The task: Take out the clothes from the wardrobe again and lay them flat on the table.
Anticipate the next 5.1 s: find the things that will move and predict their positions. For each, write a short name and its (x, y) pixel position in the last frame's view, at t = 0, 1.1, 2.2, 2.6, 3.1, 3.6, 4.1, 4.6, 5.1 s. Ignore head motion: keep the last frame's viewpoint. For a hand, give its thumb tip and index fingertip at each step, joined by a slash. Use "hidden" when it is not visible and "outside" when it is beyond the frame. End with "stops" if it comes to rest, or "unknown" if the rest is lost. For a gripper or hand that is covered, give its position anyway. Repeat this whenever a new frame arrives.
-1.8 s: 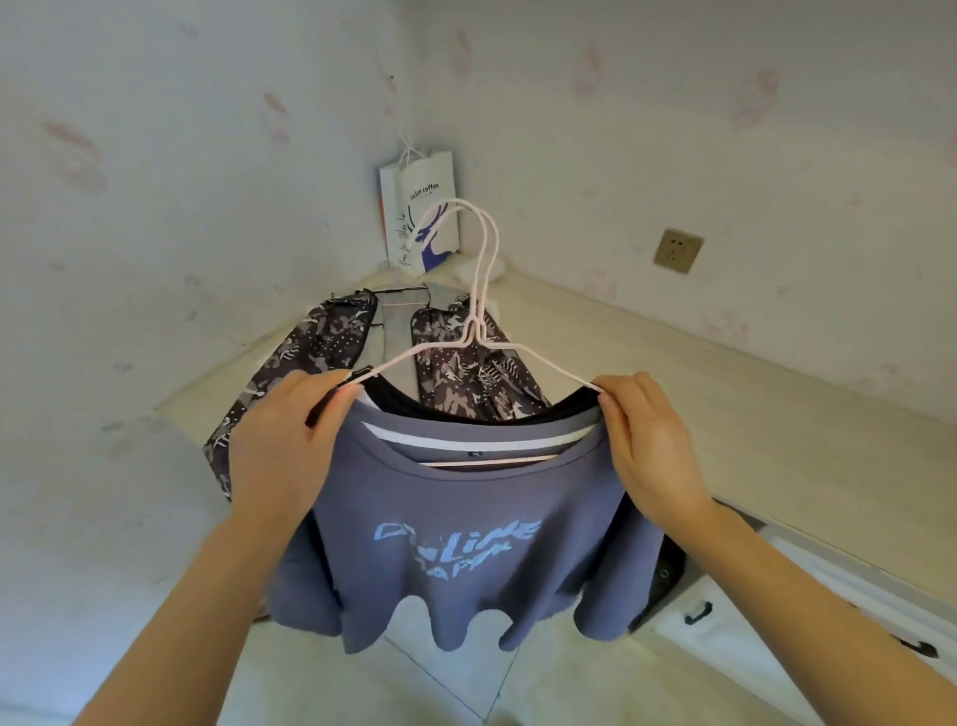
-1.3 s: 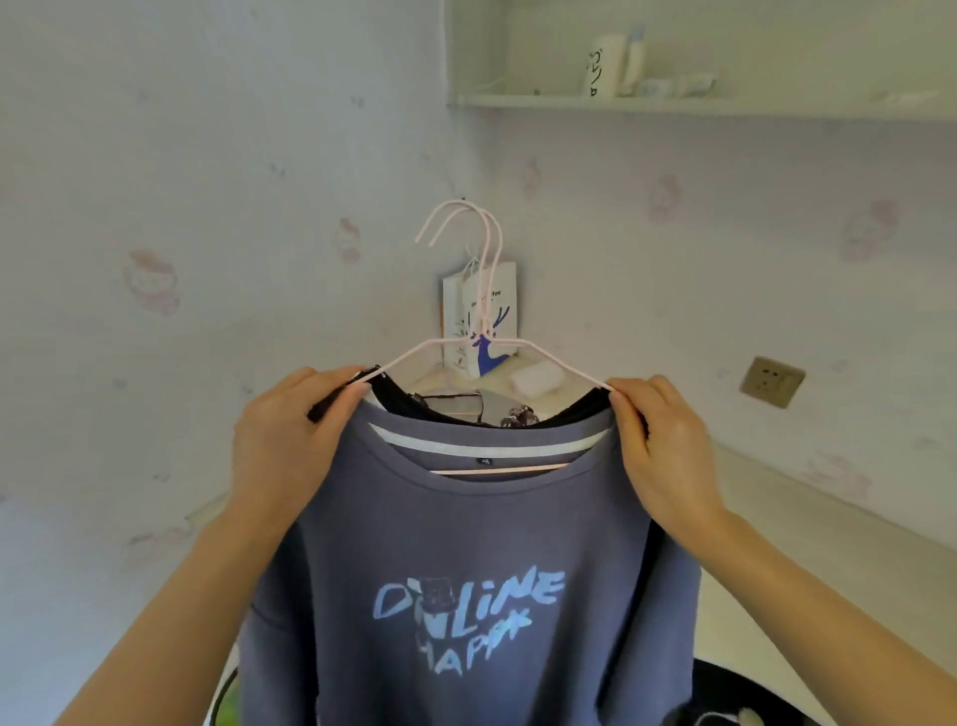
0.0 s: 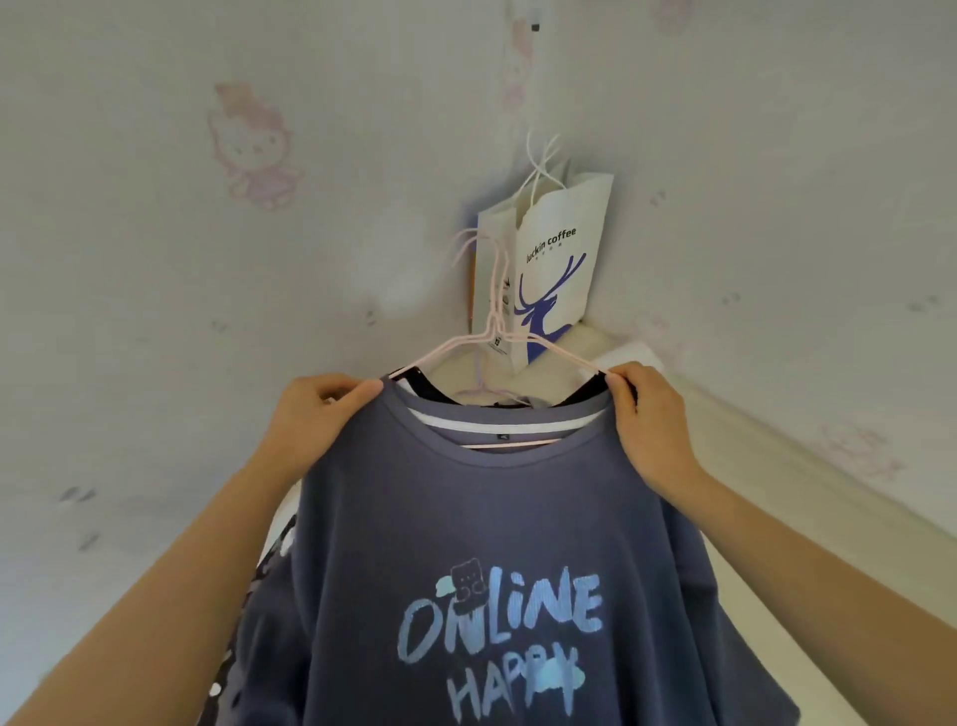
gray printed T-shirt bunch on pink hangers: (493, 584) (492, 572) (491, 595) (492, 608) (482, 639) (482, 639) (482, 639) (482, 639) hidden
left hand: (378, 382)/(382, 393) (367, 439)/(354, 427) (396, 458)/(372, 426) (417, 496)/(407, 461) (490, 618)/(479, 570) outside unknown
right hand: (616, 375)/(604, 383) (570, 399)/(566, 406) (556, 417)/(563, 401) (555, 477)/(564, 447) (584, 625)/(597, 573) outside unknown

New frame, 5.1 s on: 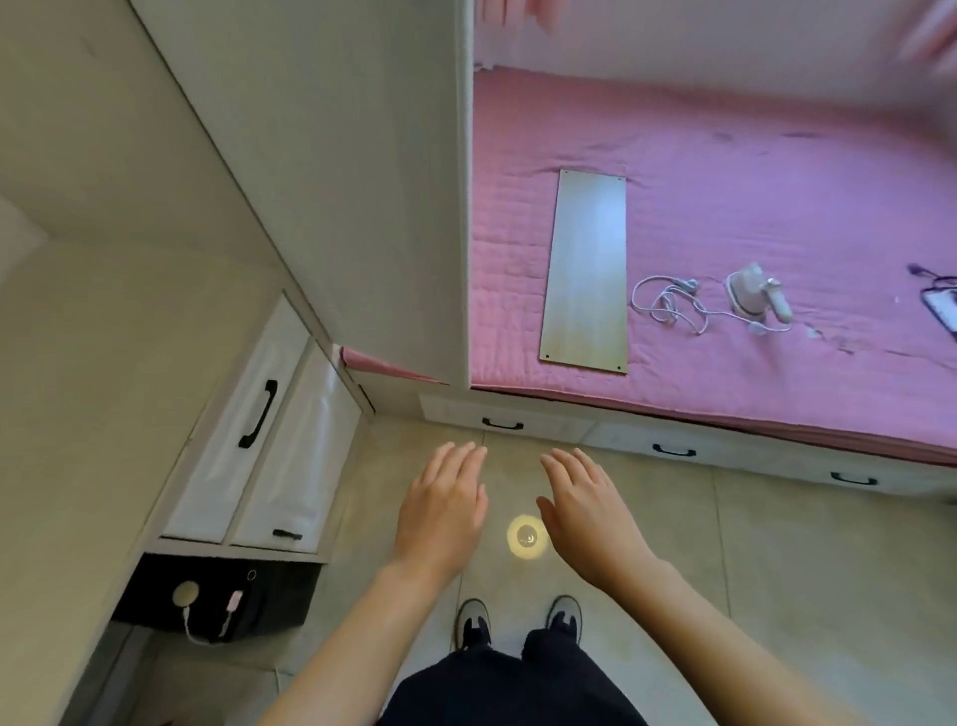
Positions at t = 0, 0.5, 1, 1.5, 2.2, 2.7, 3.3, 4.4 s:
black drawstring shorts on blue hanger: hidden hidden (212, 32) (212, 32) (212, 32) (212, 32) (212, 32) (179, 42)
left hand: (480, 482)/(479, 442) (555, 376)/(552, 346) (599, 282)/(588, 260) (533, 191)/(515, 177) (436, 109)/(419, 92) outside outside outside
right hand: (540, 501)/(547, 458) (602, 390)/(603, 355) (640, 279)/(632, 259) (570, 189)/(559, 173) (467, 94)/(451, 78) outside outside outside

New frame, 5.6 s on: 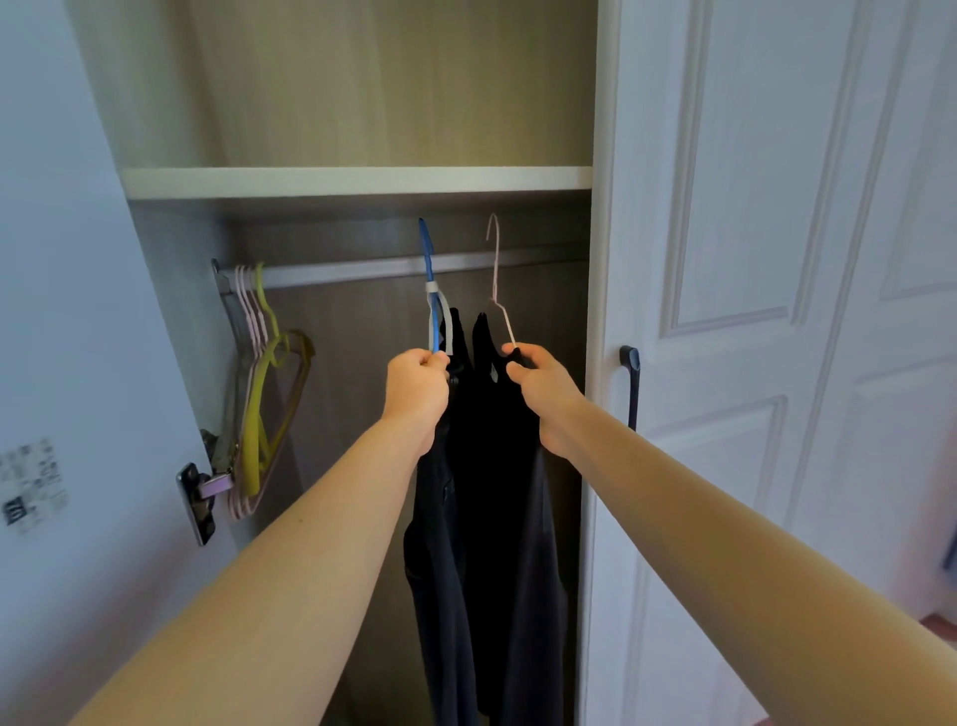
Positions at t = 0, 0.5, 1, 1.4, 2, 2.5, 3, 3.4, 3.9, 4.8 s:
black drawstring shorts on blue hanger: (440, 531) (430, 685) outside outside hidden hidden hidden hidden hidden hidden
black top on pink hanger: (516, 531) (534, 697) outside hidden hidden hidden hidden hidden hidden hidden
left hand: (436, 349)/(452, 357) (428, 445)/(445, 445) (446, 558)/(468, 556) (502, 676)/(533, 693) unknown
right hand: (511, 370)/(502, 350) (521, 453)/(504, 432) (586, 594)/(548, 566) (649, 718)/(602, 674) unknown

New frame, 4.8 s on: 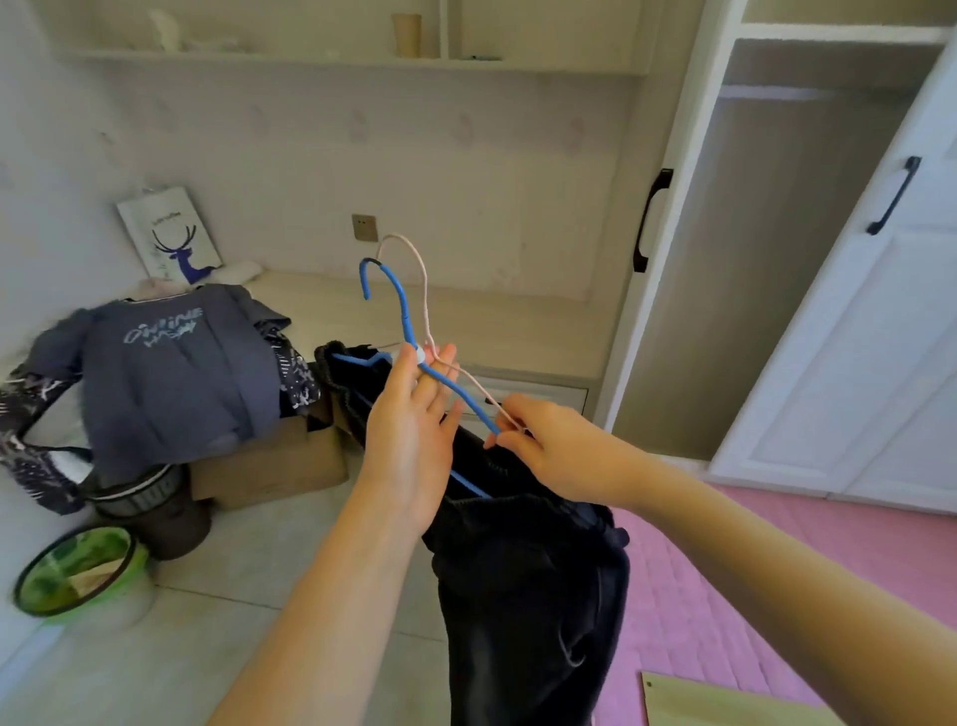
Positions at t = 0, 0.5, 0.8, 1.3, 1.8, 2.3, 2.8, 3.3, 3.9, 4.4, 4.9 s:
black drawstring shorts on blue hanger: (523, 576) (406, 538) (332, 541) (261, 516) (239, 465) (232, 419) (230, 389) (214, 365) (158, 308) (132, 286) (160, 304)
left hand: (416, 344)/(441, 334) (313, 340)/(331, 332) (302, 345)/(307, 332) (105, 358)/(123, 353) (77, 354)/(85, 342) (99, 292)/(98, 299) (112, 269)/(107, 264) (83, 245)/(79, 245) (9, 184)/outside outside (52, 196)/(39, 208)
right hand: (493, 430)/(502, 439) (391, 399)/(416, 406) (347, 373)/(365, 382) (247, 340)/(262, 351) (229, 311)/(234, 323) (247, 270)/(253, 276) (266, 264)/(270, 273) (252, 247)/(260, 256) (177, 179)/(181, 186) (147, 154)/(153, 162) (169, 190)/(179, 199)

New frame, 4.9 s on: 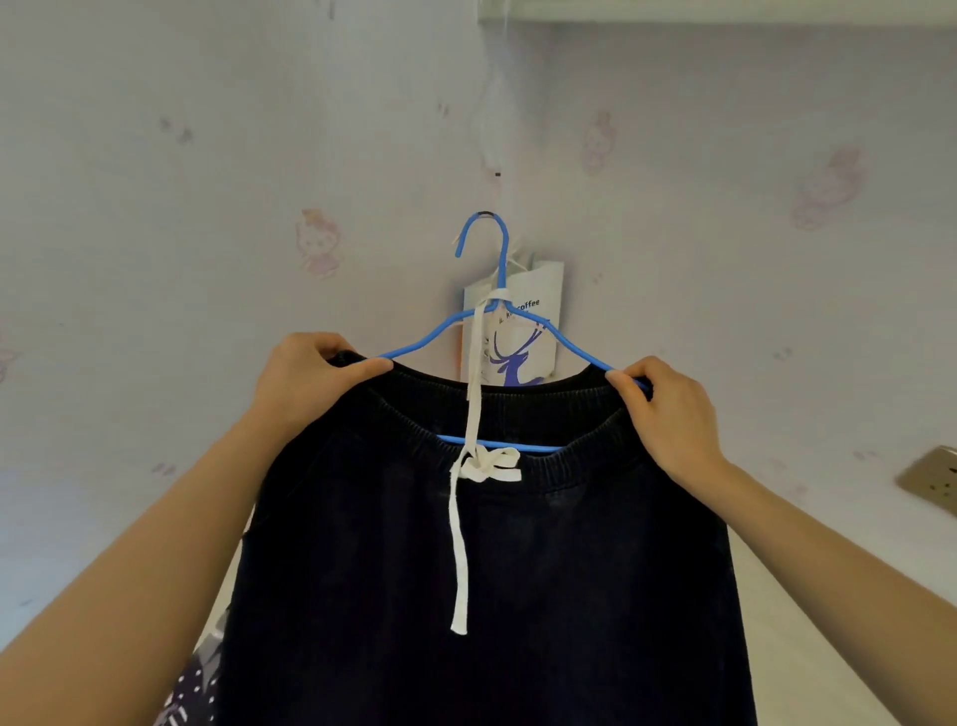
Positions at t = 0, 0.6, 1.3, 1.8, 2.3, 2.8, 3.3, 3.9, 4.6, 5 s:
black drawstring shorts on blue hanger: (486, 569) (478, 589) (472, 577) (472, 580) (477, 578) (481, 590) (471, 653) stops
left hand: (392, 361)/(362, 376) (365, 413)/(374, 445) (346, 437)/(349, 459) (352, 457)/(341, 461) (436, 466)/(423, 440) (433, 474)/(419, 447) (434, 574)/(430, 545) outside outside unknown
right hand: (613, 370)/(620, 384) (555, 424)/(565, 436) (550, 409)/(557, 420) (535, 424)/(542, 434) (529, 427)/(538, 438) (540, 456)/(548, 436) (550, 551)/(559, 516) outside unknown

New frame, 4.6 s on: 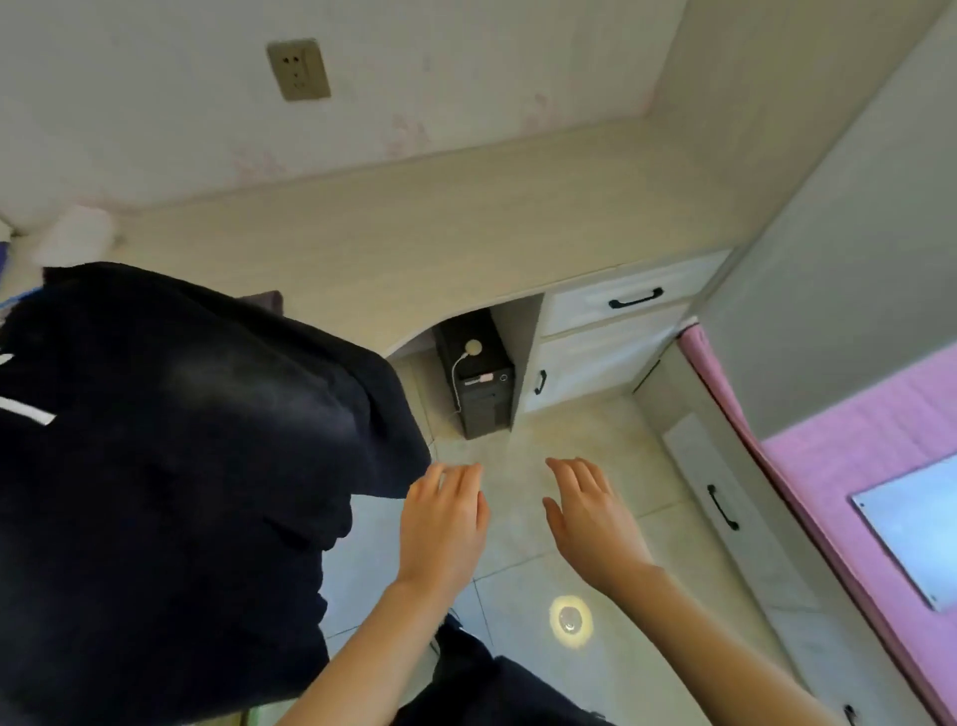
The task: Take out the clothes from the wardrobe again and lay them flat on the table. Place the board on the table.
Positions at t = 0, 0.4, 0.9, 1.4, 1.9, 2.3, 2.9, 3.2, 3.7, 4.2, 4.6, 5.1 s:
wooden board: (915, 527) (915, 527) (915, 527) (915, 527) (915, 527) (915, 527) outside outside outside outside outside (920, 536)
left hand: (478, 501)/(480, 478) (751, 652)/(762, 594) outside outside outside outside (919, 497)/(901, 474) (917, 502)/(900, 472) (890, 519)/(866, 500) (893, 504)/(883, 486) (917, 502)/(904, 474) (865, 500)/(859, 486)
right hand: (543, 498)/(549, 460) (791, 674)/(814, 620) outside outside outside outside outside outside outside outside outside (956, 596)/(939, 587)

